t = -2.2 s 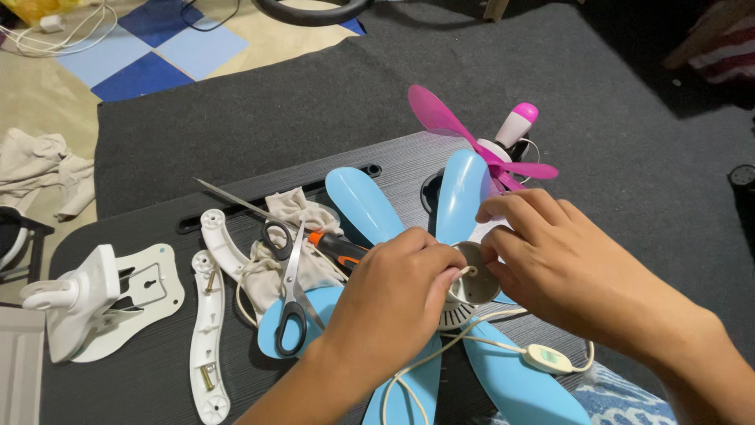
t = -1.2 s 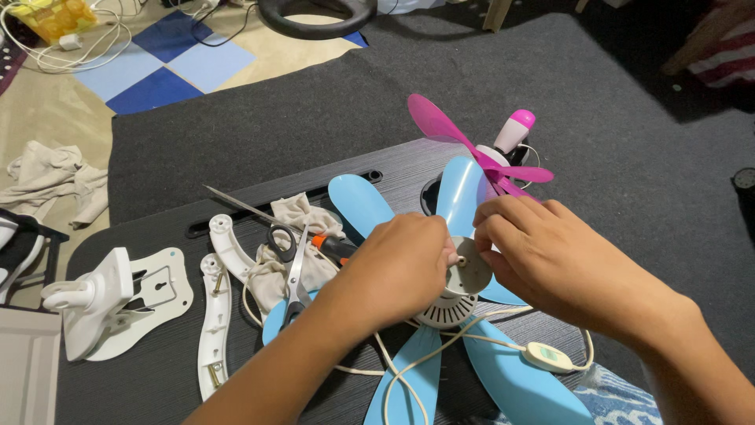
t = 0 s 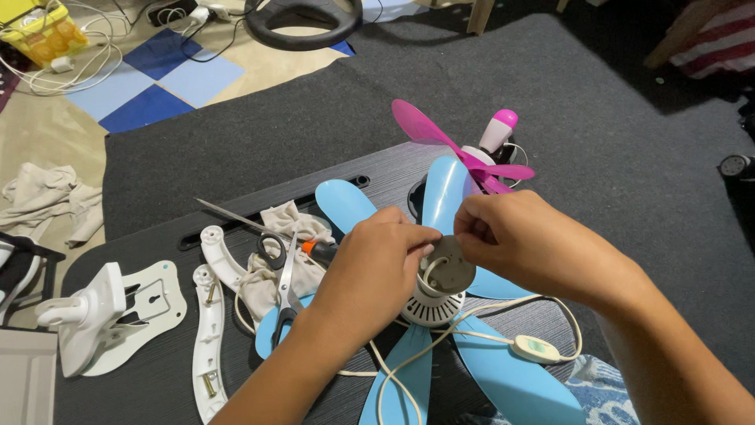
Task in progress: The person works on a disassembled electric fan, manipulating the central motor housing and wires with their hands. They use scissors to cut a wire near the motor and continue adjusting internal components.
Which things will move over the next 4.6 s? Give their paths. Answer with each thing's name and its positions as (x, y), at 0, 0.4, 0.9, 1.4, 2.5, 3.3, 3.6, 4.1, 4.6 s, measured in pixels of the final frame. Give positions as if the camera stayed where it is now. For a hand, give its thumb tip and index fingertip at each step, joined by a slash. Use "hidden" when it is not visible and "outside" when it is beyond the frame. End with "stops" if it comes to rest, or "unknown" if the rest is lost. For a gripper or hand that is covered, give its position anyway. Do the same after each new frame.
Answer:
round grey cover plate: (448, 263) (450, 266) (445, 264) (440, 266) (436, 262) (440, 264) (440, 264) (438, 267) (429, 267)
left hand: (429, 248)/(436, 238) (417, 257)/(424, 248) (419, 255)/(423, 240) (413, 262)/(420, 246) (407, 282)/(444, 250) (390, 262)/(402, 253) (402, 263)/(415, 248) (423, 268)/(427, 238) (424, 263)/(425, 234)
right hand: (453, 245)/(466, 244) (469, 247)/(475, 260) (473, 264)/(477, 263) (464, 270)/(470, 262) (457, 264)/(463, 261) (517, 252)/(501, 254) (481, 272)/(476, 256) (463, 281)/(466, 243) (446, 290)/(445, 242)

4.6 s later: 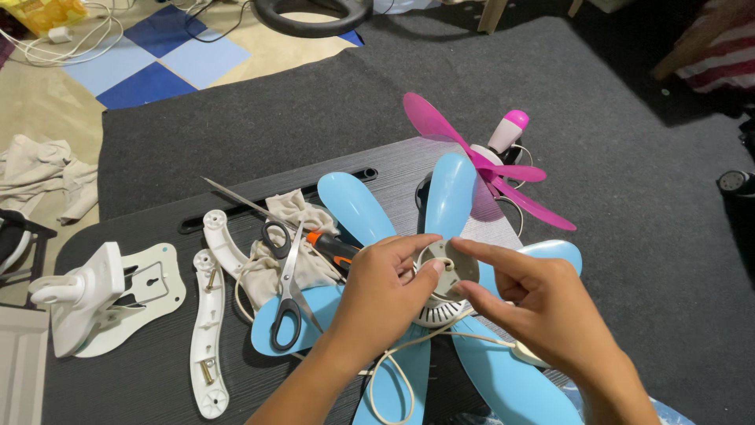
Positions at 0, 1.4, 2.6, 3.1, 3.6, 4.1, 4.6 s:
blue-bladed electric fan: (432, 295) (439, 302) (452, 297) (454, 294) (447, 292) stops
round grey cover plate: (446, 267) (459, 271) (439, 253) (450, 265) stops
left hand: (442, 263)/(443, 233) (470, 302)/(469, 239) (430, 277)/(442, 233) (445, 292)/(452, 239) (453, 292)/(450, 230) (467, 301)/(442, 242) (455, 297)/(446, 237)
right hand: (461, 291)/(461, 242) (472, 310)/(483, 250) (444, 288)/(455, 249) (448, 285)/(458, 248) (447, 288)/(458, 251) (446, 291)/(457, 250) (456, 294)/(469, 250)

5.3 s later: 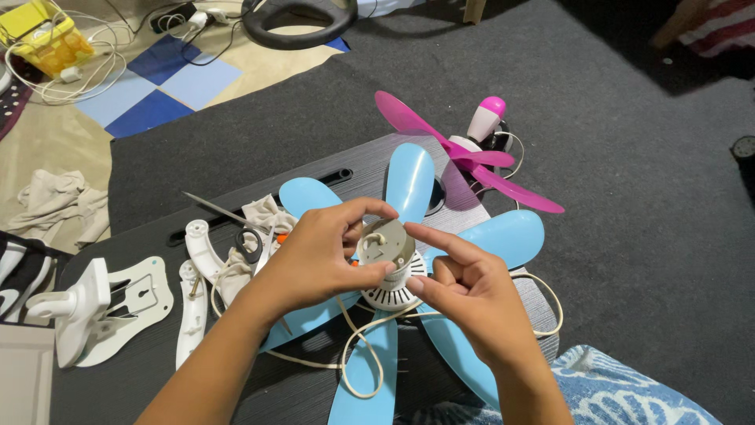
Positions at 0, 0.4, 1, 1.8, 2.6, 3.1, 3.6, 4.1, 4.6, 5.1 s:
blue-bladed electric fan: (392, 279) (395, 278) (393, 279) (388, 277) (382, 277) (386, 279) (375, 277) (370, 278) (360, 272) (382, 271)
round grey cover plate: (383, 244) (385, 243) (395, 245) (392, 251) (397, 249) (403, 254) (396, 247) (398, 250) (398, 250) (401, 255)
left hand: (387, 273)/(393, 220) (389, 271)/(396, 220) (414, 277)/(395, 217) (403, 287)/(387, 221) (389, 286)/(377, 232) (376, 291)/(379, 270) (374, 290)/(375, 255) (334, 250)/(368, 241) (347, 260)/(360, 235) (355, 276)/(365, 234)
right hand: (412, 284)/(407, 232) (400, 280)/(409, 235) (410, 274)/(430, 214) (416, 284)/(412, 243) (428, 286)/(416, 244) (433, 279)/(418, 247) (457, 294)/(453, 270) (503, 289)/(482, 270) (476, 231)/(459, 227) (451, 268)/(417, 244)

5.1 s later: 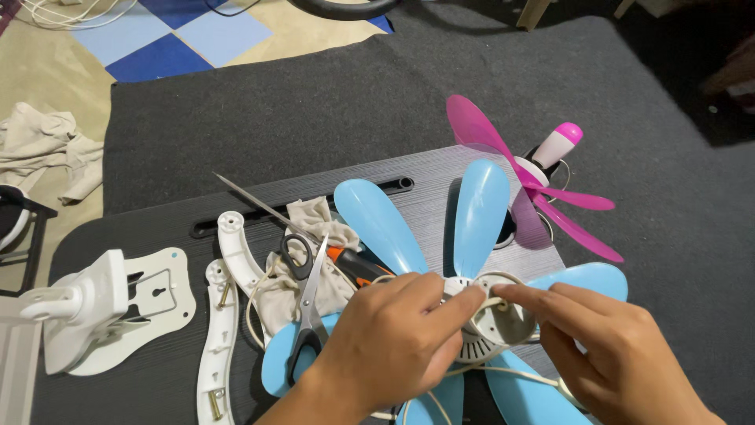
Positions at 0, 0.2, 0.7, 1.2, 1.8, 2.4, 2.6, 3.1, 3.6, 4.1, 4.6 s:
left hand: (452, 332)/(479, 289) (453, 331)/(477, 289) (465, 347)/(480, 325) (474, 342)/(480, 325) (487, 358)/(455, 300) (496, 356)/(475, 277) (509, 352)/(487, 273) (516, 352)/(490, 281) (519, 346)/(479, 282) (479, 347)/(488, 289) (482, 343)/(482, 299)
right hand: (543, 327)/(505, 291) (557, 330)/(519, 302) (572, 339)/(541, 306) (560, 353)/(528, 320) (539, 362)/(510, 322) (544, 366)/(505, 332) (554, 362)/(517, 320) (565, 367)/(528, 325) (561, 362)/(524, 319) (561, 360)/(518, 311) (564, 365)/(525, 326)

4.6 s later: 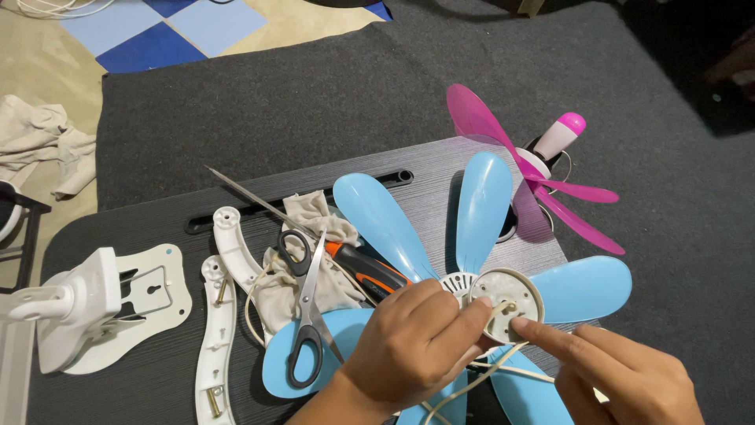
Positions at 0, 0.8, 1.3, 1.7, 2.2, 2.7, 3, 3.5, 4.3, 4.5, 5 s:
blue-bladed electric fan: (466, 314) (465, 316) (464, 315) (461, 315) (462, 315) (470, 319) (467, 317) (473, 319) (493, 334) (494, 330) (476, 317)
round grey cover plate: (506, 306) (514, 309) (512, 308) (525, 317) (518, 316) (516, 318) (506, 312) (505, 305) (521, 308) (521, 308) (518, 318)
left hand: (486, 344)/(486, 300) (500, 341)/(473, 272) (491, 339)/(471, 275) (496, 342)/(476, 279) (507, 348)/(489, 302) (528, 391)/(491, 297) (551, 417)/(464, 297) (541, 410)/(458, 283) (520, 359)/(496, 257) (511, 368)/(498, 250) (514, 357)/(504, 272)
right hand: (568, 363)/(528, 324) (523, 295)/(512, 275) (531, 300)/(520, 272) (555, 320)/(521, 295) (576, 323)/(547, 294) (562, 338)/(559, 309) (552, 333)/(544, 301) (531, 322)/(517, 274) (576, 316)/(558, 305) (563, 332)/(555, 285) (557, 326)/(506, 281)

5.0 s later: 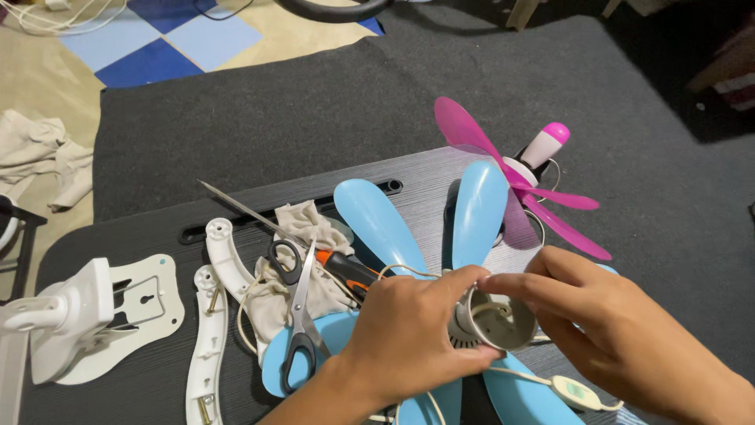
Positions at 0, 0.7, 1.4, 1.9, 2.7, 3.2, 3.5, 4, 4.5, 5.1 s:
round grey cover plate: (500, 316) (507, 323) (509, 322) (507, 319) (510, 321) (506, 322) (511, 314) (503, 309) (506, 321) (505, 333)
left hand: (496, 353)/(485, 273) (502, 359)/(482, 277) (496, 357)/(483, 281) (501, 351)/(479, 277) (503, 352)/(478, 279) (506, 351)/(480, 270) (502, 347)/(491, 286) (495, 351)/(487, 280) (485, 347)/(484, 292) (483, 352)/(486, 315)
right hand: (539, 325)/(491, 282) (546, 342)/(497, 299) (565, 372)/(510, 345) (552, 376)/(505, 329) (539, 351)/(500, 307) (533, 345)/(497, 290) (530, 335)/(508, 292) (536, 325)/(529, 306) (542, 316)/(522, 308) (539, 309)/(522, 302)

